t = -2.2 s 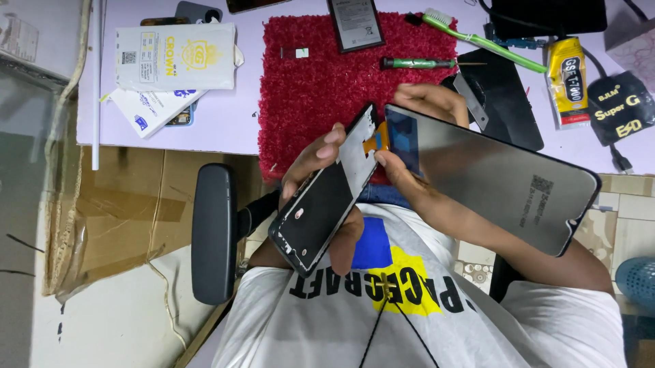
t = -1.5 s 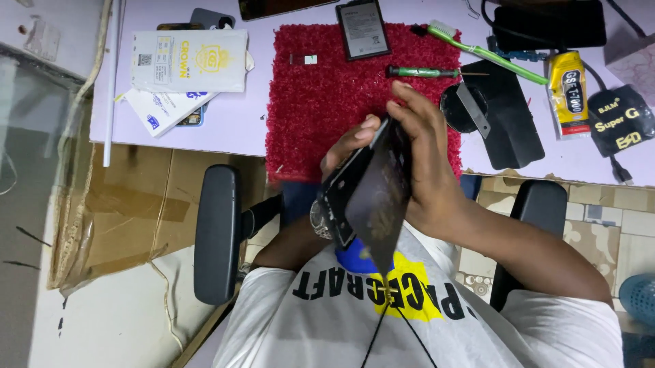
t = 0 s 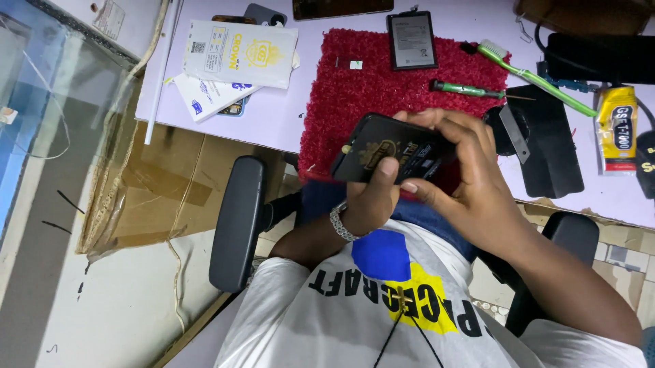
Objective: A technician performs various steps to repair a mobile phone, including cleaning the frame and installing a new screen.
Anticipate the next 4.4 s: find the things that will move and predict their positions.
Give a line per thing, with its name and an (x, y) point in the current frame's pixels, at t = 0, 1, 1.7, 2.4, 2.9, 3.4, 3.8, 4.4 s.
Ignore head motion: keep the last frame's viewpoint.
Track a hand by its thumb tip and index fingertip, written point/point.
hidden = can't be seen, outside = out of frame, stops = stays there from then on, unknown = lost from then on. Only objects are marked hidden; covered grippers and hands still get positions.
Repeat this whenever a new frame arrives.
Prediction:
phone frame with exposed circuit board: (389, 153) (385, 155) (393, 148) (412, 129) (365, 133) (392, 143) (434, 168) (433, 173)
left hand: (392, 163)/(398, 119) (358, 149)/(346, 119) (364, 141)/(343, 104) (410, 187)/(373, 117) (340, 123)/(346, 89) (296, 190)/(323, 116) (395, 159)/(405, 134) (413, 155)/(414, 130)
right hand: (410, 186)/(432, 120) (411, 171)/(420, 159) (430, 159)/(430, 164) (426, 152)/(433, 161) (421, 192)/(438, 150) (461, 151)/(467, 112) (475, 151)/(464, 121) (466, 157)/(451, 130)

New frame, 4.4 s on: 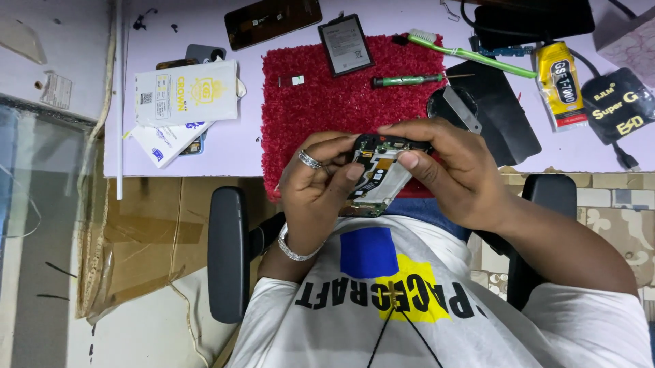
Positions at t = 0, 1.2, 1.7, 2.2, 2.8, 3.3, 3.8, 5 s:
phone frame with exposed circuit board: (381, 175) (382, 181) (389, 182) (397, 173) (398, 177) (390, 175) (387, 180) (386, 186)
left hand: (358, 162)/(354, 138) (357, 154)/(356, 150) (368, 158)/(364, 156) (374, 168)/(375, 157) (378, 175)/(378, 164) (373, 155)/(371, 149) (366, 156)/(361, 152) (366, 158)/(366, 146)
right hand: (406, 154)/(386, 131) (382, 171)/(383, 129) (384, 161)/(388, 135) (389, 164)/(393, 149) (390, 171)/(395, 158) (389, 154)/(388, 130) (384, 152)/(389, 158) (384, 157)/(383, 160)

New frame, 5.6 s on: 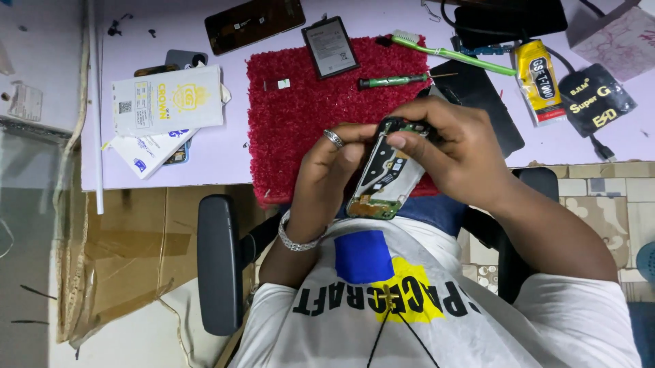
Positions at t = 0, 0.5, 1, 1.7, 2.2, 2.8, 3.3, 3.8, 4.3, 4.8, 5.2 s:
phone frame with exposed circuit board: (389, 169) (392, 160) (399, 160) (403, 159) (410, 158) (402, 158) (392, 127) (361, 152) (373, 163) stops
left hand: (364, 151)/(374, 129) (362, 154)/(372, 132) (369, 161)/(375, 143) (373, 161)/(381, 142) (376, 164)/(383, 143) (374, 157)/(383, 141) (310, 186)/(315, 105) (316, 167)/(308, 119) (327, 175)/(327, 129) (330, 173)/(330, 127) (331, 180)/(331, 135)
right hand: (391, 137)/(389, 117) (396, 123)/(390, 107) (389, 136)/(403, 121) (388, 141)/(403, 117) (398, 136)/(409, 123) (398, 119)/(405, 118) (444, 73)/(443, 88) (371, 144)/(388, 131) (358, 163)/(357, 154) (368, 159)/(365, 159) (364, 167)/(362, 157)

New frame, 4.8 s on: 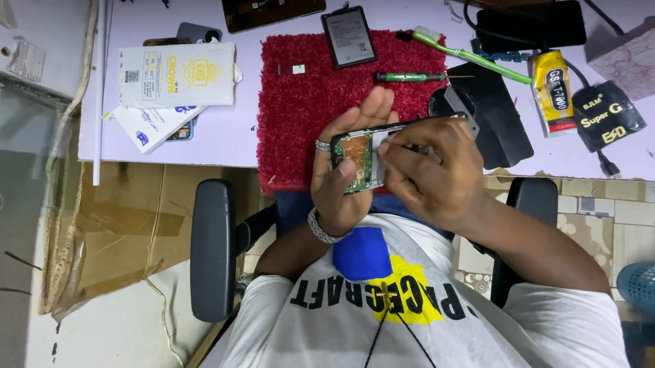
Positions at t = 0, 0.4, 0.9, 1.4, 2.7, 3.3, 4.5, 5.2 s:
phone frame with exposed circuit board: (399, 154) (398, 154) (398, 155) (401, 156) (400, 160) (399, 161) (392, 156) (378, 154)
left hand: (350, 163)/(356, 115) (351, 169)/(357, 123) (354, 171)/(361, 125) (356, 178)/(364, 136) (356, 187)/(362, 148) (352, 191)/(362, 155) (345, 184)/(352, 145) (330, 152)/(339, 107)
right hand: (388, 153)/(386, 152) (383, 160)/(383, 149) (378, 159)/(379, 151) (381, 158)/(379, 155) (378, 173)/(379, 163) (381, 170)/(377, 167) (365, 183)/(367, 162) (378, 167)/(366, 135)

